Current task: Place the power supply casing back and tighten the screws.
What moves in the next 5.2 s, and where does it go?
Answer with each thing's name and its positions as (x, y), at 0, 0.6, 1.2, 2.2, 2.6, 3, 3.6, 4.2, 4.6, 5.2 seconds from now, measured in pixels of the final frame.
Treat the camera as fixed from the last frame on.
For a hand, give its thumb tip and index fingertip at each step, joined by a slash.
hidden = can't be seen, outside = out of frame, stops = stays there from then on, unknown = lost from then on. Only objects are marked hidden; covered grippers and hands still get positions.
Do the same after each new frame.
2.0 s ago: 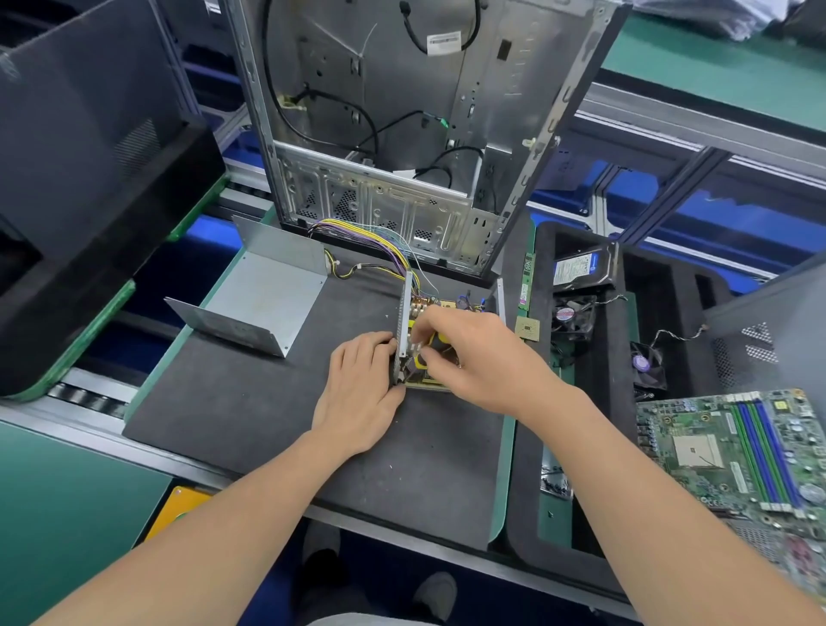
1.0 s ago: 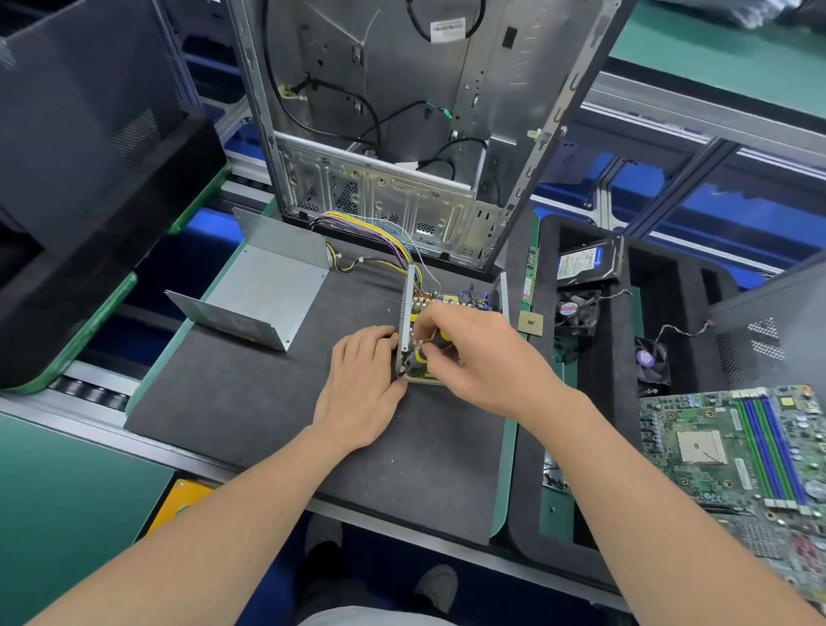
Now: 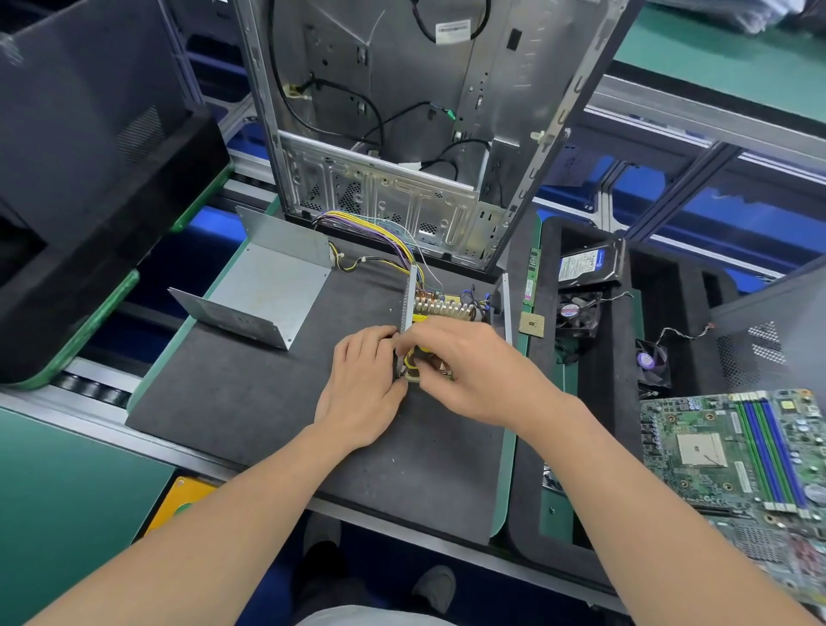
yellow and grey screwdriver: (419, 356) (420, 341) (418, 336) (445, 331) (439, 339) (433, 342) (483, 356) (482, 401) (480, 389) (476, 378)
left hand: (400, 372)/(401, 341) (402, 377)/(400, 346) (402, 373)/(401, 340) (397, 378)/(400, 339) (398, 378)/(400, 343) (398, 377)/(401, 345) (397, 401)/(392, 383) (410, 408)/(410, 404) (399, 393)/(403, 389) (407, 397)/(399, 400)
right hand: (421, 361)/(405, 351) (411, 355)/(406, 336) (411, 345)/(407, 332) (424, 335)/(433, 331) (418, 346)/(425, 342) (414, 350)/(419, 346) (468, 348)/(478, 349) (486, 389)/(493, 389) (485, 376)/(497, 377) (481, 361)/(485, 365)

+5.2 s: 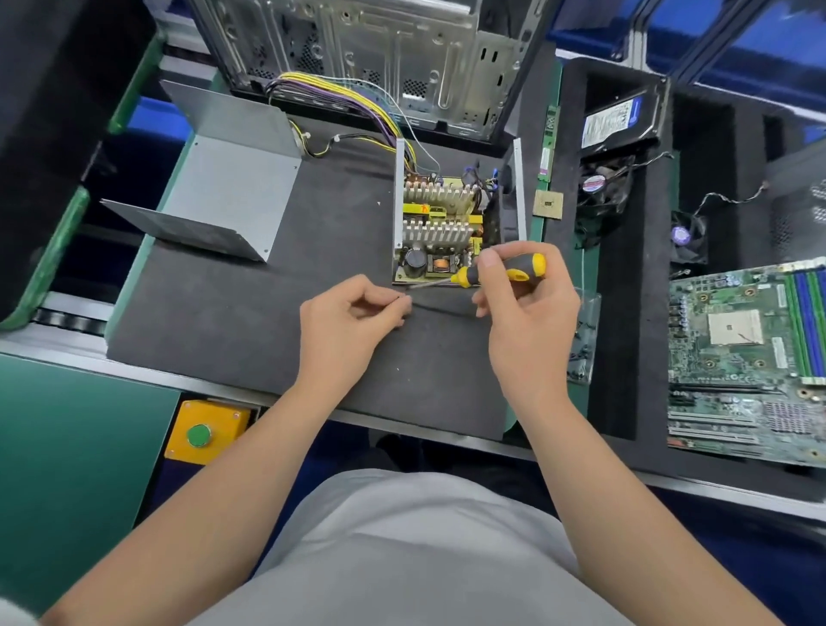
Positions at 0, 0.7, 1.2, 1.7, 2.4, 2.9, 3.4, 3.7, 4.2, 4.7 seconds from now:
yellow and grey screwdriver: (483, 274) (493, 259) (482, 244) (452, 230) (438, 231) (415, 223) (412, 223) (407, 230) (401, 229) (422, 226)
left hand: (406, 302)/(397, 306) (414, 297)/(403, 290) (423, 302)/(400, 278) (398, 286)/(386, 266) (403, 286)/(390, 269) (402, 281)/(392, 271) (402, 282)/(393, 281) (402, 283)/(392, 281) (400, 285)/(390, 279) (399, 283)/(391, 272)
right hand: (489, 252)/(494, 257) (506, 234)/(507, 241) (487, 218)/(498, 233) (426, 217)/(447, 221) (412, 220)/(433, 222) (387, 239)/(407, 215) (401, 226)/(380, 207) (385, 223)/(398, 221) (385, 243)/(374, 224) (418, 235)/(416, 220)

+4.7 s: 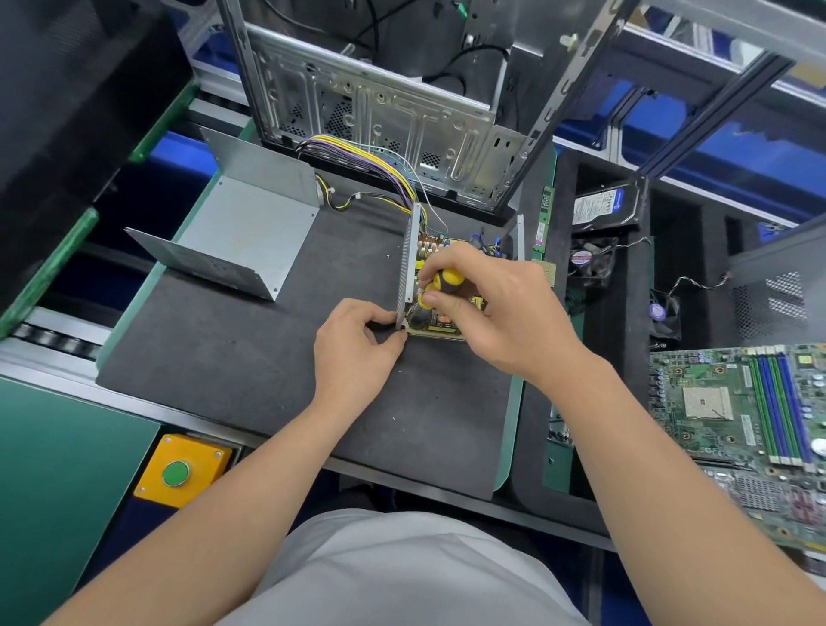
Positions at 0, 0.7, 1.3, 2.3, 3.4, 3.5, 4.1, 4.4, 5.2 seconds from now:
yellow and grey screwdriver: (436, 287) (441, 304) (441, 305) (435, 306) (475, 305) (475, 308) (476, 311) (480, 305) (481, 300)
left hand: (402, 334)/(395, 322) (400, 334)/(395, 322) (401, 334)/(396, 321) (400, 333)/(396, 322) (415, 346)/(407, 333) (413, 345)/(409, 334) (414, 345)/(407, 341) (408, 340)/(406, 336) (415, 346)/(404, 331)
right hand: (432, 294)/(431, 280) (438, 312)/(437, 298) (439, 311)/(437, 298) (434, 312)/(433, 298) (481, 302)/(483, 289) (479, 304)/(483, 291) (484, 305)/(487, 291) (491, 291)/(501, 284) (489, 289)/(498, 279)

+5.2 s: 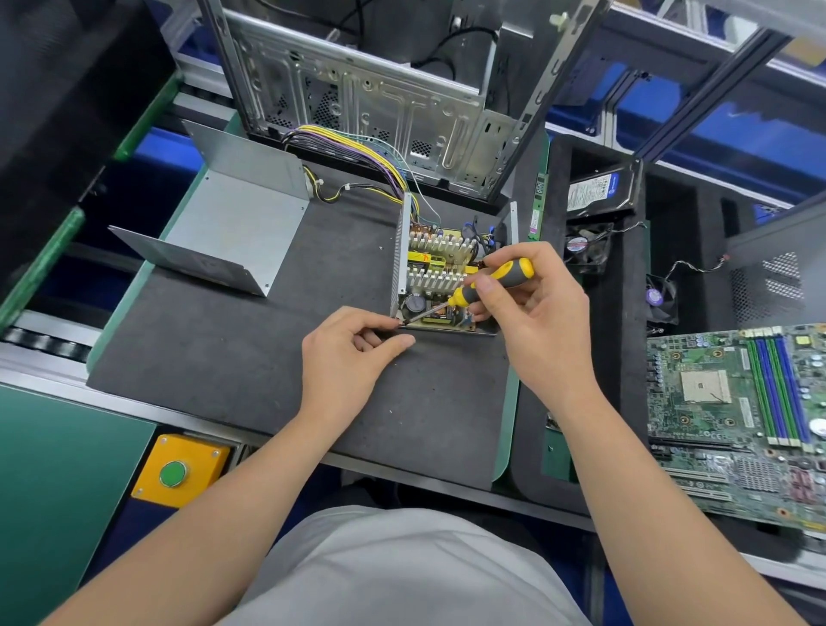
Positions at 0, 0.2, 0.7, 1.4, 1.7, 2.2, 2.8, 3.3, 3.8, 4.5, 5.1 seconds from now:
yellow and grey screwdriver: (475, 289) (468, 284) (435, 282) (430, 280) (426, 277) (416, 280) (418, 278) (434, 266) (431, 260) (428, 264) (431, 256)
left hand: (410, 338)/(398, 323) (398, 339)/(394, 337) (386, 340)/(389, 330) (387, 338)/(389, 330) (386, 339)/(389, 329) (390, 338)/(392, 331) (411, 306)/(409, 288) (429, 300)/(411, 283) (418, 300)/(409, 289) (421, 298)/(423, 285) (421, 298)/(421, 286)
right hand: (482, 278)/(491, 267) (464, 281)/(474, 269) (426, 287)/(433, 271) (422, 290)/(423, 273) (402, 290)/(427, 275) (405, 295)/(398, 280) (366, 289)/(437, 290) (392, 266)/(452, 278) (390, 270)/(439, 273) (421, 268)/(405, 265) (403, 275)/(420, 264)

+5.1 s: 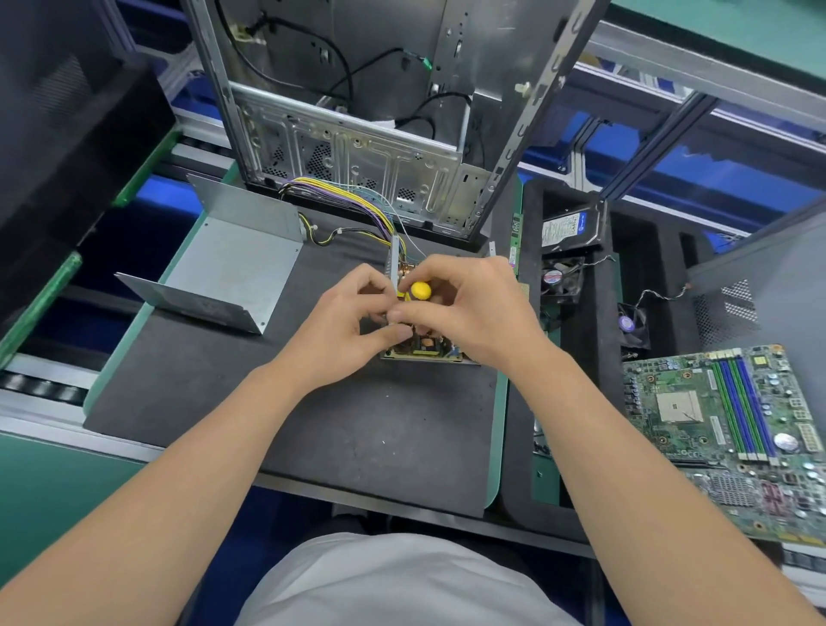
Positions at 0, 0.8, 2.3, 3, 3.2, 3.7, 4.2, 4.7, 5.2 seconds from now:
yellow and grey screwdriver: (418, 294) (420, 300) (476, 280) (624, 374) (637, 365) (639, 366) (637, 366) (639, 363) (618, 337)
left hand: (410, 332)/(410, 321) (408, 336)/(413, 321) (375, 327)/(405, 308) (542, 403)/(555, 403) (546, 401)/(543, 406) (545, 401)/(559, 406) (557, 401)/(558, 408) (580, 369)/(574, 372) (544, 312)/(544, 307)
right hand: (393, 312)/(408, 301) (402, 306)/(399, 303) (480, 264)/(488, 263) (616, 395)/(632, 376) (631, 399)/(619, 371) (628, 396)/(614, 373) (627, 398)/(614, 376) (625, 395)/(614, 375) (620, 347)/(621, 332)

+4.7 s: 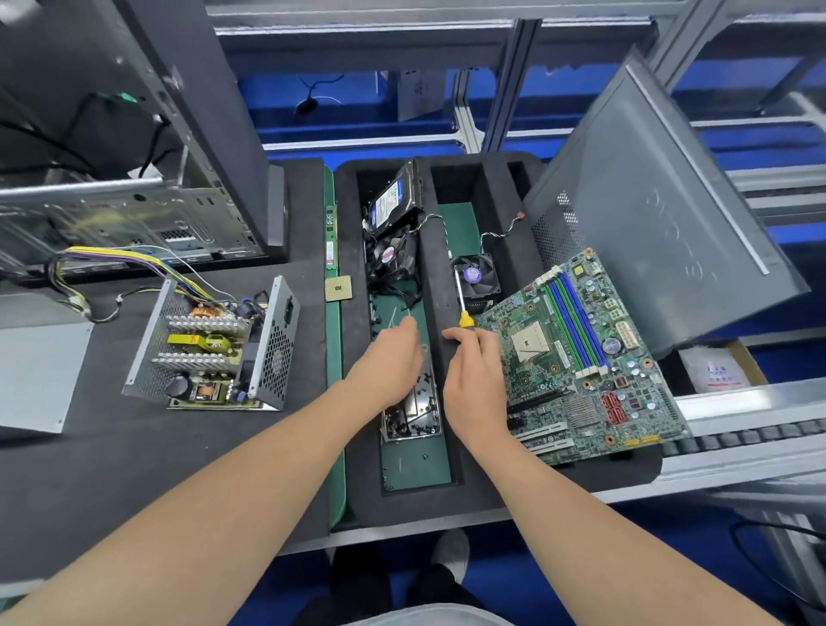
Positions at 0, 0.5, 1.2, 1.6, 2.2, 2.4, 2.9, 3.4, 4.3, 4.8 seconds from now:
yellow and grey screwdriver: (466, 318) (345, 320) (158, 348) (172, 328) (215, 324) (218, 337) (195, 363) (200, 366) (210, 374) (212, 379)
small screw: hidden hidden (114, 353) (147, 337) (138, 358) (145, 379) hidden hidden hidden hidden
left hand: (415, 344)/(410, 349) (264, 321)/(274, 314) (93, 356)/(128, 350) (120, 340)/(166, 336) (148, 352)/(174, 347) (151, 366)/(176, 352) (225, 412)/(220, 384) (222, 408)/(222, 386) (218, 408)/(217, 388) (218, 409)/(216, 388)
right hand: (461, 355)/(448, 337) (355, 328)/(342, 314) (165, 343)/(148, 353) (172, 308)/(173, 329) (212, 304)/(231, 300) (222, 312)/(232, 312) (186, 359)/(186, 358) (188, 360)/(187, 360) (200, 370)/(200, 368) (203, 379)/(198, 377)

